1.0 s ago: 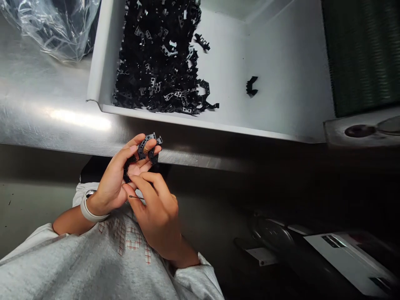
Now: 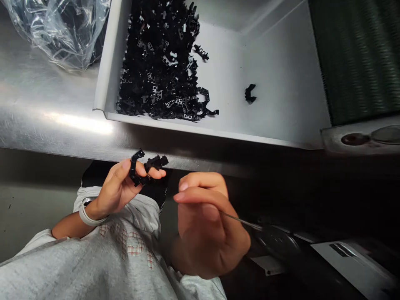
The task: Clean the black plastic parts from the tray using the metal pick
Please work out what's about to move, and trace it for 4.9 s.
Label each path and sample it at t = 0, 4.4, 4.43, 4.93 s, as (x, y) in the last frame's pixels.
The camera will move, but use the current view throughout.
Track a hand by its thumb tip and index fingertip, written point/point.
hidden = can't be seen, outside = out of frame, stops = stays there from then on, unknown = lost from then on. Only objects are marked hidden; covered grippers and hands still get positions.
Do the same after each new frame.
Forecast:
thin metal pick: (228, 216) (214, 222) (215, 222) (203, 209)
left hand: (134, 160)/(136, 175) (143, 161)/(139, 184) (144, 161)/(140, 185) (139, 161)/(145, 185)
right hand: (204, 203)/(161, 193) (182, 208)/(211, 206) (182, 207)/(213, 207) (188, 196)/(194, 193)

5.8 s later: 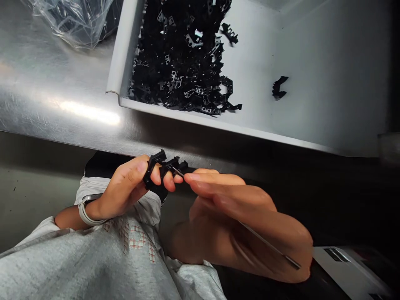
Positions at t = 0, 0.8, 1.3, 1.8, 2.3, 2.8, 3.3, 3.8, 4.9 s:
thin metal pick: (235, 219) (229, 219) (257, 225) (256, 222) (255, 220) (242, 214) (248, 202) (244, 198) (312, 204)
left hand: (156, 159)/(158, 186) (151, 158)/(158, 183) (152, 154)/(157, 176) (160, 150)/(150, 171) (156, 153)/(153, 178) (156, 155)/(154, 180) (159, 156)/(155, 182) (157, 156)/(155, 183) (154, 151)/(150, 169)
right hand: (203, 192)/(216, 195) (180, 189)/(213, 202) (217, 194)/(244, 198) unknown

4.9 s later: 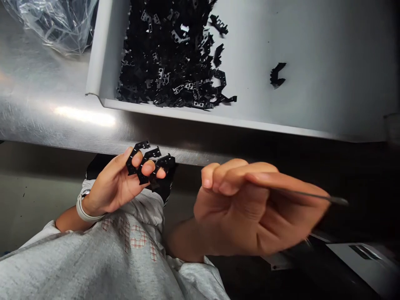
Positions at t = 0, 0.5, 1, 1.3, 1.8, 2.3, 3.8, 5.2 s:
bunch of black plastic parts: (149, 163) (152, 168) (143, 164) (144, 165) (148, 169) (152, 167) (149, 168) (145, 174)
thin metal pick: (288, 191) (208, 167) (250, 218) (257, 234) (252, 223) (247, 211) (240, 204) (176, 177)
left hand: (139, 149)/(136, 167) (144, 154)/(134, 173) (133, 143)/(120, 161) (132, 143)/(121, 162) (139, 146)/(122, 172) (144, 149)/(123, 171) (142, 151)/(126, 169) (129, 147)/(120, 168)
right hand: (246, 181)/(258, 187) (197, 161)/(179, 165) (209, 199)/(240, 198) (201, 207)/(240, 202) unknown

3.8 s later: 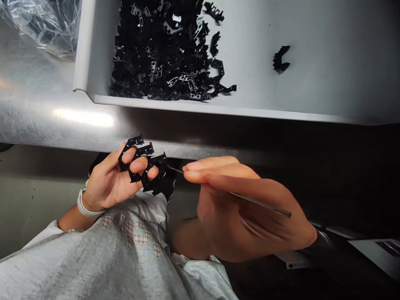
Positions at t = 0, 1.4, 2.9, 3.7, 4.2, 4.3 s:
bunch of black plastic parts: (144, 163) (140, 169) (145, 162) (146, 168) stops
thin metal pick: (230, 192) (172, 171) (181, 156) (176, 155) (175, 148) (178, 150)
left hand: (136, 146)/(121, 164) (124, 143)/(115, 164) (134, 142)/(130, 167) (138, 151)/(138, 177) (140, 152)/(141, 182) (137, 151)/(137, 180)
right hand: (204, 173)/(214, 181) (155, 169)/(164, 186) (158, 156)/(161, 169) (161, 156)/(160, 164) (162, 146)/(157, 161) (167, 149)/(158, 160)

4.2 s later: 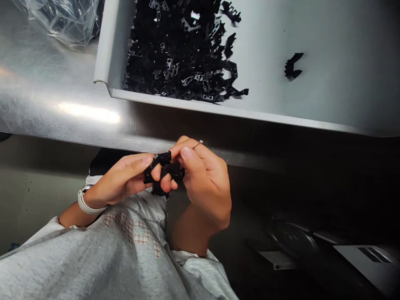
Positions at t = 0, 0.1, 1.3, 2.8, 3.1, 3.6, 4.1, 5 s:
bunch of black plastic parts: (162, 170) (162, 168) (154, 148) (155, 158) (152, 157) (150, 155) (152, 150) (155, 150)
thin metal pick: (193, 148) (196, 151) (200, 164) (188, 164) (187, 166) (187, 169) (193, 167) (195, 167)
left hand: (156, 151)/(154, 181) (152, 149)/(150, 179) (152, 147)/(160, 166) (160, 161)/(169, 170) (154, 159)/(166, 167) (143, 155)/(167, 163) (141, 148)/(158, 155) (154, 151)/(163, 154)
right hand: (179, 146)/(171, 160) (185, 149)/(172, 159) (147, 176)/(170, 149) (145, 177)/(166, 156) (145, 177)/(168, 159) (153, 172)/(159, 169) (156, 170)/(166, 167) (156, 170)/(164, 165)

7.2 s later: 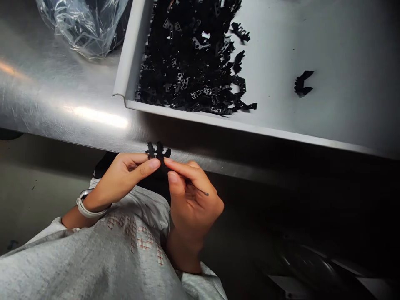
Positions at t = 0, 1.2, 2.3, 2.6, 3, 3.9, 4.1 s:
bunch of black plastic parts: (158, 155) (163, 161) (161, 158) (161, 158) (163, 161) (169, 162) (168, 163)
thin metal pick: (196, 187) (201, 181) (205, 183) (209, 185) (213, 193) (211, 182) (210, 181)
left hand: (160, 159)/(173, 165) (165, 159)/(183, 167) (159, 157)/(172, 161) (161, 158)/(173, 163) (162, 164)/(177, 169) (164, 165)/(180, 171) (161, 166)/(180, 168)
right hand: (168, 171)/(165, 160) (164, 183)/(177, 165) (174, 173)/(177, 174) (173, 173)/(177, 170) (172, 175)/(178, 170) (198, 168)/(188, 180) (196, 166)/(186, 180)

